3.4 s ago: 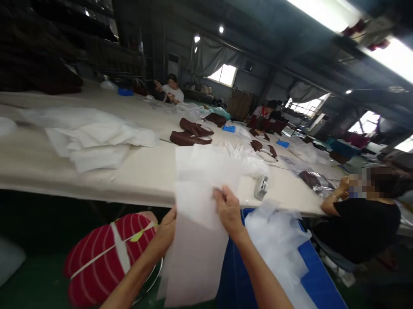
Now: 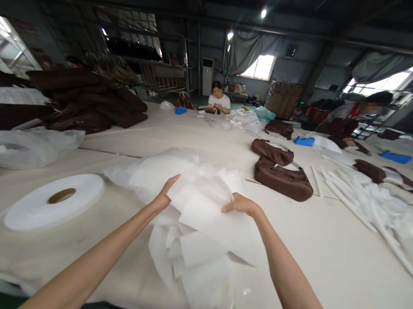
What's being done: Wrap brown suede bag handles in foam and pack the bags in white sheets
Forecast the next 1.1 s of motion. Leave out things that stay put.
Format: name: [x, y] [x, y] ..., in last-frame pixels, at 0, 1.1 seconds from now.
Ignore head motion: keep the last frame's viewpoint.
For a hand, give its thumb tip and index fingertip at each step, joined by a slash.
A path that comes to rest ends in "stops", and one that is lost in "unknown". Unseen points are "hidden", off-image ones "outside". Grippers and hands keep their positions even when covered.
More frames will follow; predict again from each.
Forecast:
stack of white foam sheets: [210, 210] [258, 237]
large pile of white foam sheets: [161, 180] [175, 195]
right hand: [225, 211]/[223, 203] [261, 207]/[270, 206]

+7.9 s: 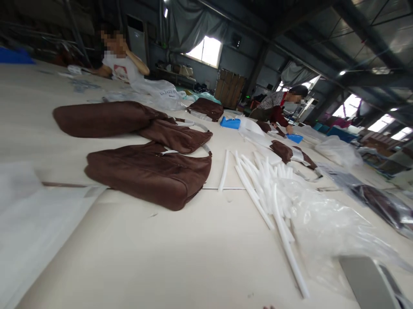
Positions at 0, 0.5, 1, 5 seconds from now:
brown suede bag: [148, 175] [148, 175] [148, 175] outside

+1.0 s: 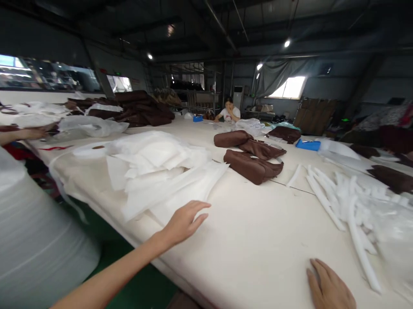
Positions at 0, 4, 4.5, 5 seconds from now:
brown suede bag: [253, 167] [237, 198] [237, 211] [243, 221]
right hand: [311, 274]/[311, 262] [262, 218]/[265, 209] [285, 250]/[286, 257] [268, 258]/[261, 262]

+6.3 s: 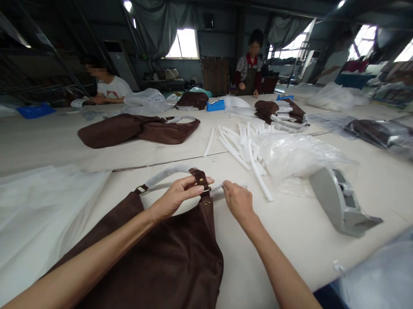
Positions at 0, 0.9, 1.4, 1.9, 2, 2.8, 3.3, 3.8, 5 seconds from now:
brown suede bag: [152, 257] [156, 250] [133, 248] [153, 235] [161, 229] [216, 219] [216, 211] [206, 221] [152, 240]
narrow white foam strip: [223, 185] [189, 215] [183, 203] stops
left hand: [205, 189]/[211, 183] [204, 193]/[208, 198] [224, 196]/[216, 202] [227, 213]/[228, 210] [226, 207]/[229, 204] [230, 199]/[229, 196] [228, 196]/[228, 194] [226, 194]/[225, 191] [226, 197]/[229, 193]
right hand: [217, 190]/[217, 191] [214, 206]/[212, 214] [207, 256]/[216, 224] unknown

